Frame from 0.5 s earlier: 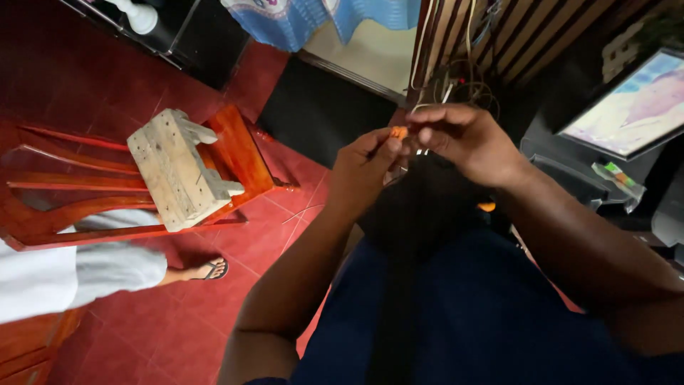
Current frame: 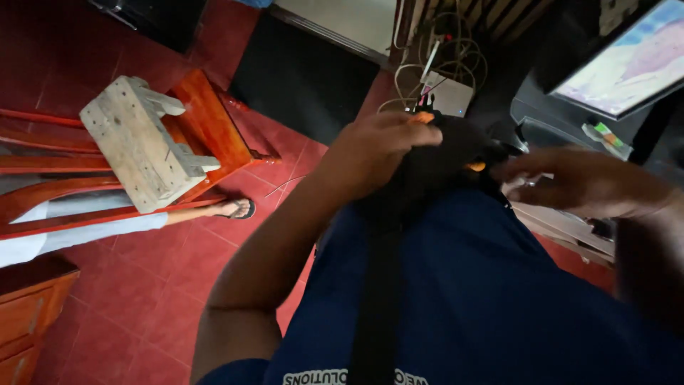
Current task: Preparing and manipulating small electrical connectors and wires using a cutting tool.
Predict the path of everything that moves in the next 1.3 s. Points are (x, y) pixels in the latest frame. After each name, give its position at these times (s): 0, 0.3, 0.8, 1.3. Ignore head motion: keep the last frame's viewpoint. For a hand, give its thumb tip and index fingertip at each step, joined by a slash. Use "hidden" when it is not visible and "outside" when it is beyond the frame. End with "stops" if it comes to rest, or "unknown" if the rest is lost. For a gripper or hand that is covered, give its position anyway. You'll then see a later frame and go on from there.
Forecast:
small orange plastic connector tool: (423, 117) (466, 116) (476, 116) (462, 33)
left hand: (408, 143)/(431, 124) (460, 155)/(447, 150) (470, 138)/(459, 143) (474, 80)/(447, 83)
right hand: (512, 195)/(495, 180) (469, 194)/(474, 178) (475, 195)/(472, 185) (503, 282)/(484, 264)

